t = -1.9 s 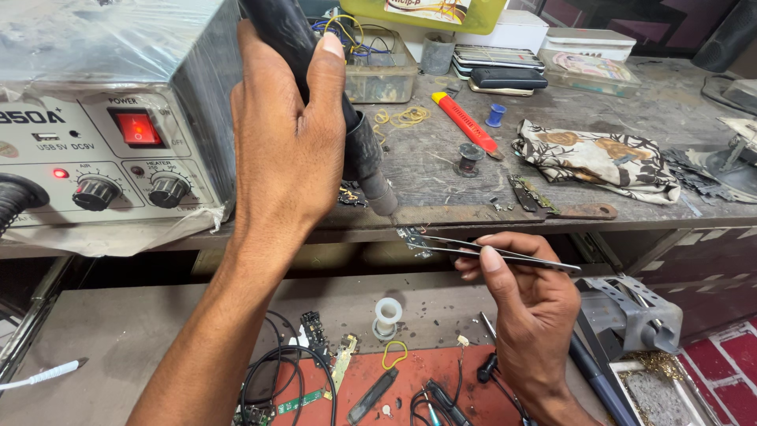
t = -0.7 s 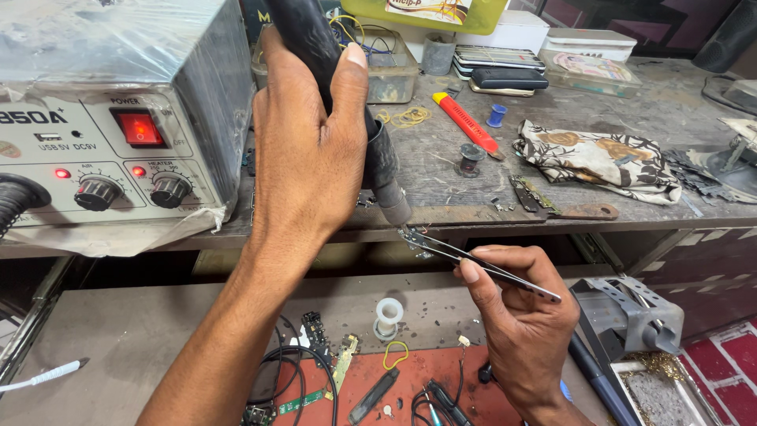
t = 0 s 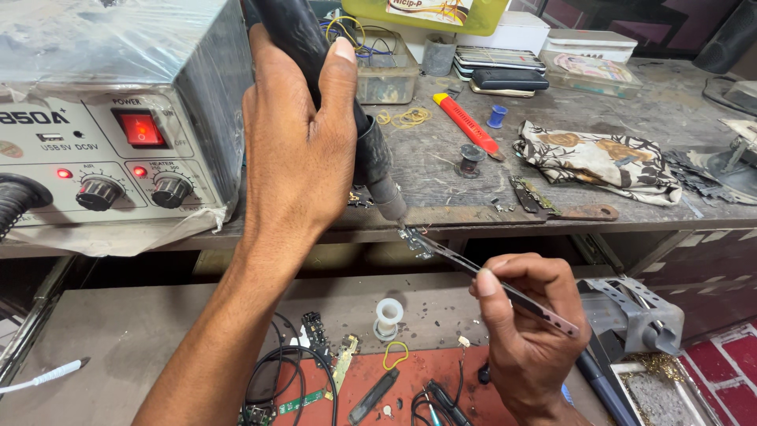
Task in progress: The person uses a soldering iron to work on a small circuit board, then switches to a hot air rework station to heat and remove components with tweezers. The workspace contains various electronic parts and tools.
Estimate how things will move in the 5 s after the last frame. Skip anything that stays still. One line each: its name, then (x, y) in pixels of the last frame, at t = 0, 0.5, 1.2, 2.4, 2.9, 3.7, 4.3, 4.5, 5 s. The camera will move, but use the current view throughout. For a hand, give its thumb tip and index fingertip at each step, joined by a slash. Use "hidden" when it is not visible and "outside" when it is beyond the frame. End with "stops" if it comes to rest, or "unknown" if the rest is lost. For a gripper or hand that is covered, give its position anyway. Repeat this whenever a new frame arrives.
black metal tweezers: (499, 285) (509, 278) (487, 282) (473, 284) stops
left hand: (341, 47)/(314, 36) (351, 50)/(318, 26) (343, 40)/(316, 34) (345, 45)/(319, 30) (341, 43)/(312, 23) (343, 44)/(311, 24) (345, 41)/(312, 22) (345, 43)/(312, 23) (345, 40)/(308, 16)
right hand: (486, 277)/(502, 271) (490, 267)/(498, 260) (463, 282)/(487, 269) (447, 282)/(473, 273) (447, 280)/(474, 273) (447, 280)/(471, 274) stops

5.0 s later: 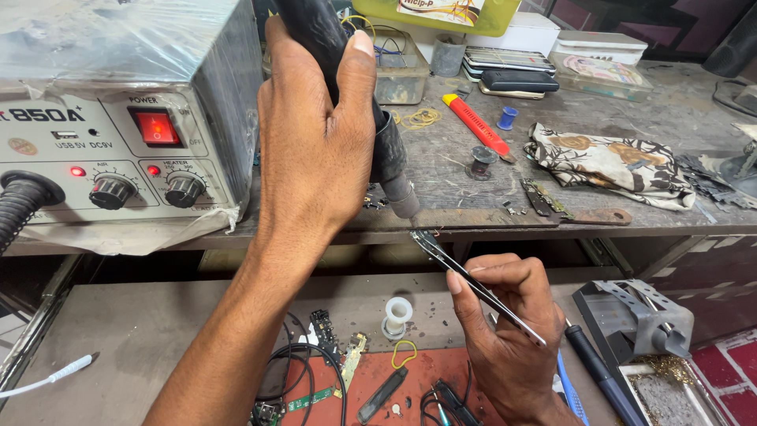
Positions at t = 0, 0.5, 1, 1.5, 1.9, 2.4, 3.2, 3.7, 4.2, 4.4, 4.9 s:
black hot air gun: (351, 97) (352, 98) (351, 97) (353, 96) (358, 101) (360, 105) (345, 92) (344, 89) (341, 87) (337, 85) (320, 85)
black metal tweezers: (480, 288) (478, 288) (479, 289) (486, 288) (493, 287) (507, 282) (561, 252) (566, 254) (573, 259) (572, 267) (526, 317)
tiny silver connector: hidden hidden (416, 235) (421, 231) (427, 230) (442, 223) (505, 209) stops
left hand: (362, 38)/(324, 14) (361, 40)/(328, 20) (360, 36)/(326, 12) (360, 36)/(330, 15) (370, 47)/(333, 10) (374, 55)/(342, 34) (354, 44)/(328, 35) (353, 35)/(325, 22) (347, 39)/(325, 35) (345, 41)/(321, 38) (334, 32)/(311, 25)
right hand: (454, 280)/(478, 276) (453, 279)/(477, 277) (453, 280)/(478, 278) (461, 280)/(487, 276) (467, 278)/(493, 275) (482, 269)/(509, 269) (536, 234)/(564, 245) (538, 234)/(569, 243) (543, 234)/(579, 236) (543, 239)/(575, 241) (497, 287)/(524, 285)

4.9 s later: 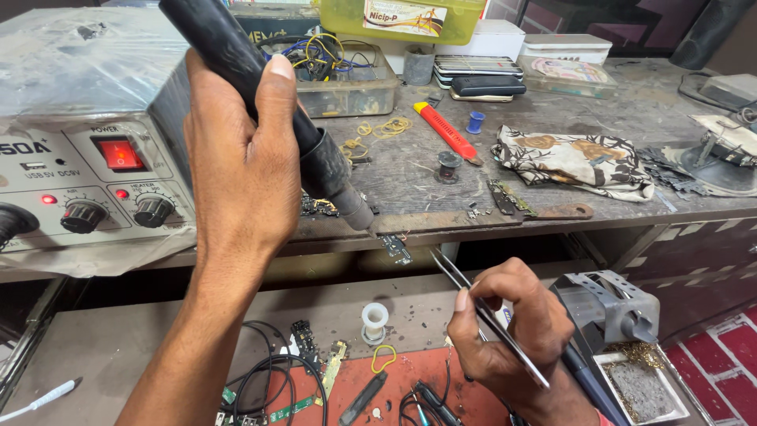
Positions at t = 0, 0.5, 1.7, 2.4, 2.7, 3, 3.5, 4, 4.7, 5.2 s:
black hot air gun: (272, 109) (228, 101) (234, 105) (271, 116) (272, 114) (270, 115) (266, 113) (267, 109) (277, 110) (294, 114)
black metal tweezers: (490, 317) (462, 332) (455, 330) (456, 333) (456, 332) (458, 340) (465, 357) (484, 320) (544, 264) (540, 263)
small dark circuit board: (395, 247) (395, 247) (395, 247) (398, 253) (396, 251) (394, 255) (396, 261) (432, 227) (498, 197) (494, 200)
left hand: (278, 61)/(259, 55) (221, 45)/(218, 55) (227, 58)/(219, 58) (281, 71)/(258, 72) (283, 78)/(253, 68) (282, 82)/(253, 74) (274, 77)/(249, 69) (278, 71)/(253, 68) (292, 73)/(263, 69) (308, 75)/(283, 67)
right hand: (463, 290)/(485, 285) (441, 314)/(460, 311) (436, 307)/(451, 315) (440, 311)/(451, 315) (440, 311)/(450, 315) (441, 319)/(451, 324) (447, 345)/(462, 346) (469, 295)/(484, 308) (525, 235)/(539, 248) (519, 238)/(533, 248)

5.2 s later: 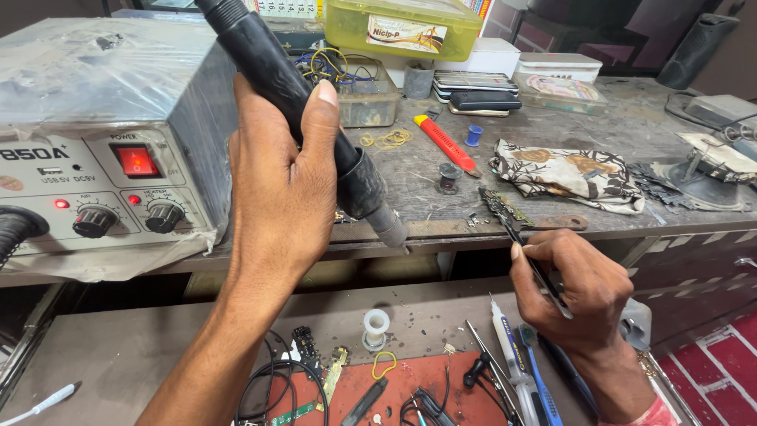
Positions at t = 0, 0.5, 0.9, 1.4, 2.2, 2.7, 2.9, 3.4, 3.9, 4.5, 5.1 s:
black metal tweezers: (538, 270) (535, 270) (536, 271) (535, 272) (538, 273) (542, 271) (544, 273) (542, 270) (546, 267) (577, 254) (579, 262)
left hand: (325, 88)/(300, 80) (326, 93)/(301, 90) (332, 94)/(303, 74) (329, 93)/(306, 77) (333, 96)/(299, 68) (340, 95)/(311, 87) (338, 102)/(313, 93) (340, 100)/(317, 94) (341, 100)/(301, 56) (340, 100)/(313, 77) (332, 95)/(307, 88)
right hand: (518, 245)/(532, 254) (518, 249)/(533, 256) (519, 249)/(534, 257) (518, 250)/(532, 260) (522, 248)/(537, 259) (525, 244)/(540, 257) (526, 246)/(542, 257) (522, 245)/(539, 257) (526, 243)/(545, 251) (553, 228)/(565, 241) (560, 239)/(579, 254)

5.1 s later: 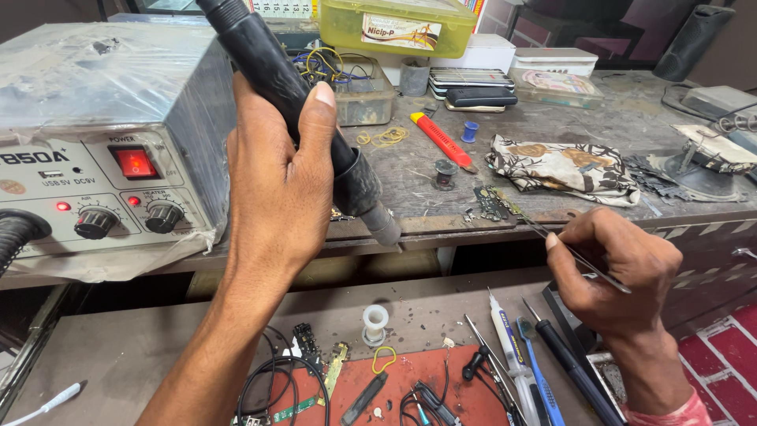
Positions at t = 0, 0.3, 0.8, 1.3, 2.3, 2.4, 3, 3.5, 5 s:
black hot air gun: (306, 123) (294, 116) (289, 115) (285, 117) (265, 115) (265, 116) (275, 121) stops
black metal tweezers: (574, 254) (570, 255) (571, 255) (593, 275) (479, 345) (479, 345) (455, 335) (450, 327) (511, 240)
small yellow-green circuit board: (510, 206) (510, 205) (510, 204) (517, 199) (409, 259) (409, 259) (397, 256) (392, 253) (391, 252)
left hand: (322, 93)/(298, 87) (305, 91)/(267, 50) (304, 82)/(281, 75) (298, 87)/(272, 69) (278, 78)/(252, 73) (278, 78)/(252, 73) (289, 82)/(265, 73) (291, 91)/(261, 70) (286, 84)/(255, 56)
right hand: (555, 232)/(574, 246) (550, 238)/(570, 249) (550, 235)/(569, 245) (566, 236)/(584, 258) (460, 317)/(474, 330) (460, 316)/(472, 328) (433, 319)/(451, 325) (426, 319)/(440, 317) (526, 203)/(483, 231)

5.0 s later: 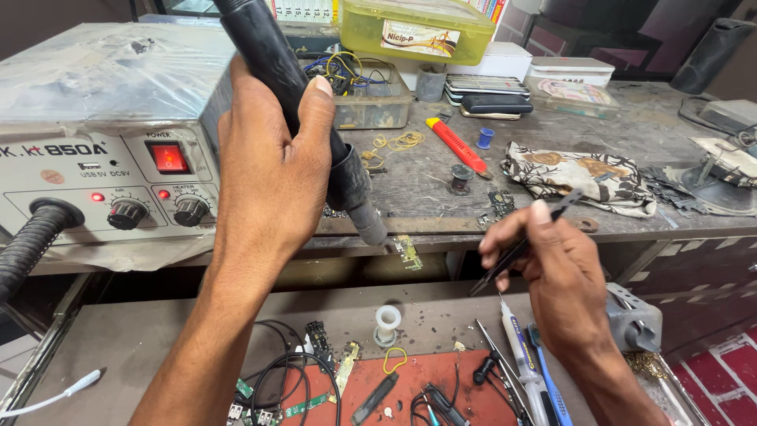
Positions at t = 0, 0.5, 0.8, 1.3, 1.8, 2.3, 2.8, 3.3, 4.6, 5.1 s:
black hot air gun: (304, 118) (300, 117) (298, 117) (301, 117) (303, 118) (312, 122) (314, 118) (318, 119) (320, 118) (325, 121)
black metal tweezers: (526, 243) (459, 274) (455, 271) (456, 269) (457, 280) (446, 275) (443, 275) (512, 240) (519, 236) (506, 246)
left hand: (319, 84)/(290, 57) (318, 78)/(289, 73) (315, 82)/(287, 80) (317, 79)/(288, 66) (319, 81)/(293, 78) (327, 87)/(299, 80) (328, 84)/(300, 80) (333, 83)/(302, 79) (336, 86)/(304, 70) (342, 93)/(309, 79)
right hand: (542, 207)/(498, 234) (427, 279)/(422, 204) (419, 273)/(409, 212) (425, 273)/(407, 218) (422, 278)/(414, 228) (424, 279)/(439, 271) (422, 278)/(425, 258) (558, 203)/(505, 221) (519, 235)/(515, 225) (493, 246)/(492, 235)

